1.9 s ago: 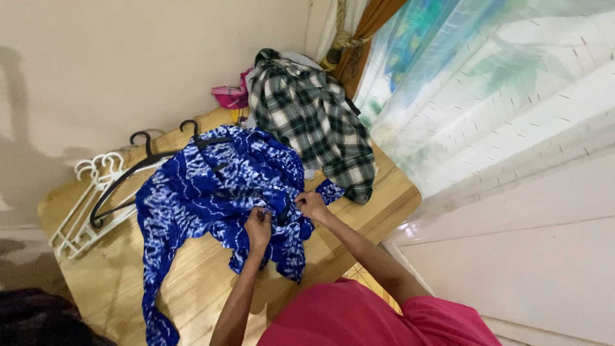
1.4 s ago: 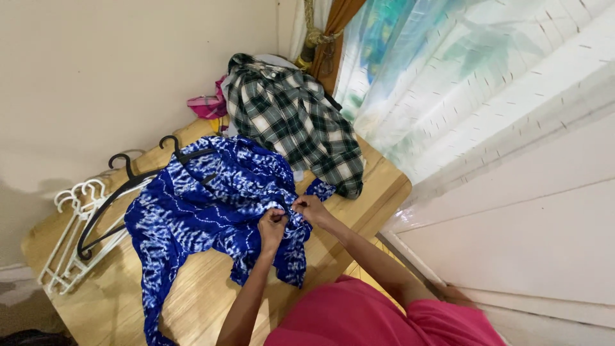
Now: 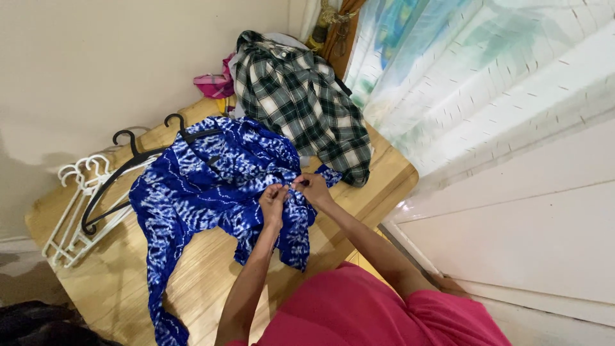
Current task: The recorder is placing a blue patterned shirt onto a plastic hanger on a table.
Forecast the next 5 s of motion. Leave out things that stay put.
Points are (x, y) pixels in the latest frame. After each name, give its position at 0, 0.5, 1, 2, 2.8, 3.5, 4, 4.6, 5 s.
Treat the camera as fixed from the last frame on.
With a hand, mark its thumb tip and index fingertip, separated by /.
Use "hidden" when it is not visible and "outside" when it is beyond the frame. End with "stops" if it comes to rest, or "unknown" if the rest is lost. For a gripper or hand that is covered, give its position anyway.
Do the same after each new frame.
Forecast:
left hand: (285, 187)/(282, 188) (287, 182)/(285, 182) (287, 181)/(285, 181) (298, 188)/(296, 188) (297, 186)/(297, 189) (299, 184)/(300, 188) (305, 188)/(304, 190) stops
right hand: (292, 185)/(295, 184) (296, 180)/(299, 179) (300, 179)/(304, 178) (304, 186)/(306, 183) (307, 185)/(309, 182) stops

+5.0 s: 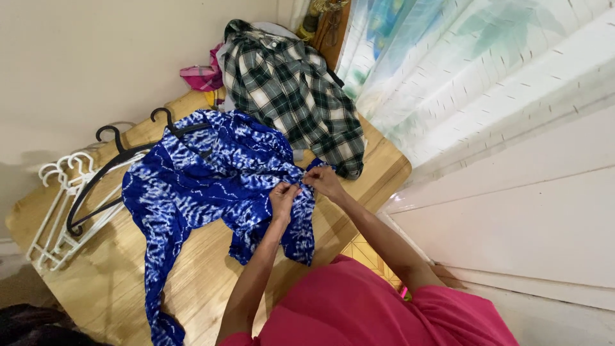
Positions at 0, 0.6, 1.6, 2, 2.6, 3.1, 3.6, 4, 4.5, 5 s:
left hand: (296, 185)/(293, 187) (295, 183)/(290, 188) (302, 178)/(303, 178) (305, 174)/(306, 173) (302, 179)/(303, 178) (304, 182)/(305, 180) (307, 185)/(308, 184) (307, 186)/(307, 185) (307, 188)/(307, 186) (309, 195)/(308, 193)
right hand: (305, 181)/(305, 180) (301, 182)/(305, 179) (312, 172)/(311, 172) (313, 169)/(313, 170) (309, 174)/(309, 174) (308, 188)/(309, 177) (313, 187)/(311, 179) (317, 187)/(312, 181) (316, 187)/(313, 184) (314, 188)/(314, 187)

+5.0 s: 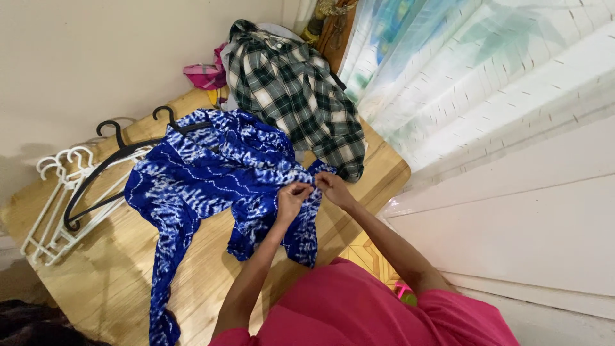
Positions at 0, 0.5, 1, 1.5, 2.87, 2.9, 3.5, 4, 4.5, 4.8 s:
left hand: (311, 189)/(310, 187) (305, 205)/(304, 201) (276, 191)/(281, 182) (284, 186)/(280, 189) (291, 179)/(284, 179) (292, 178)/(286, 180) (295, 177)/(292, 178) stops
right hand: (316, 182)/(316, 181) (296, 176)/(301, 170) (312, 165)/(314, 169) (320, 158)/(314, 159) (299, 167)/(298, 168) (299, 168)/(298, 169) (299, 183)/(305, 172) (304, 174)/(305, 171) stops

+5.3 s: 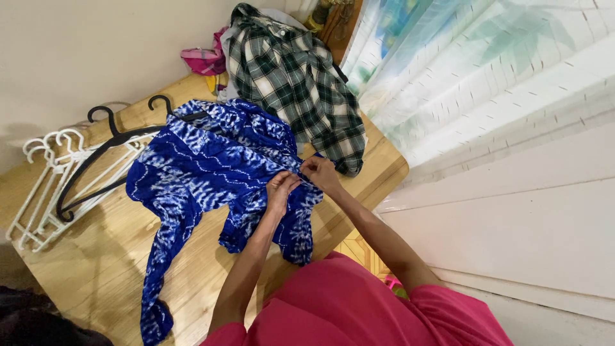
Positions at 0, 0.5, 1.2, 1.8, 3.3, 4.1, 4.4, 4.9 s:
left hand: (291, 175)/(294, 174) (294, 176)/(292, 174) (293, 178)/(293, 174) (294, 176)/(294, 175) (294, 183)/(294, 183) (279, 170)/(270, 165) (279, 176)/(259, 168) (273, 177)/(257, 170)
right hand: (302, 167)/(303, 166) (299, 171)/(300, 170) (299, 172)/(300, 170) (303, 178)/(299, 173) (293, 160)/(296, 160) (310, 172)/(310, 168) (301, 169)/(296, 166) (287, 178)/(299, 172)

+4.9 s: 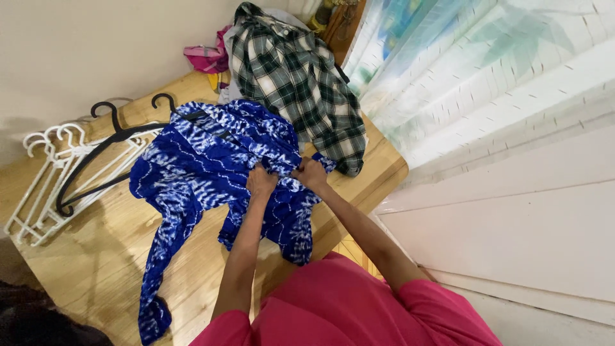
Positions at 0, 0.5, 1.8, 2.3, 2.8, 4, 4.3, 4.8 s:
left hand: (276, 174)/(260, 166) (274, 164)/(266, 168) (278, 158)/(275, 167) (278, 159)/(276, 168) (282, 162)/(277, 170) (278, 162)/(274, 167) (279, 163)/(271, 167) (275, 167)/(275, 165)
right hand: (290, 174)/(302, 169) (297, 165)/(303, 162) (288, 156)/(286, 155) (292, 151)/(287, 144) (283, 155)/(289, 161) (279, 160)/(283, 158) stops

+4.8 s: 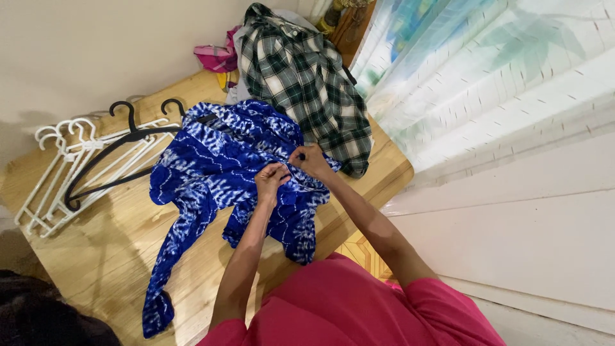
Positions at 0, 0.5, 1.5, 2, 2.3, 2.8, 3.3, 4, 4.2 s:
blue and white patterned shirt: (237, 167) (238, 168) (237, 168) (236, 169) (235, 170) (232, 173) (232, 173) (227, 177) (225, 180)
left hand: (283, 167)/(283, 165) (284, 166)/(283, 164) (284, 169)/(281, 167) (278, 171)/(278, 169) (277, 170)/(277, 168) (274, 171)/(273, 170) (273, 171)/(272, 169) (269, 182)/(267, 181) (267, 188)/(261, 187)
right hand: (289, 161)/(292, 159) (291, 161)/(291, 160) (285, 171)/(287, 162) (286, 171)/(284, 165) (282, 173)/(281, 165) (277, 173)/(280, 165) (281, 173)/(277, 166) (272, 177)/(272, 177) (265, 179)/(267, 183)

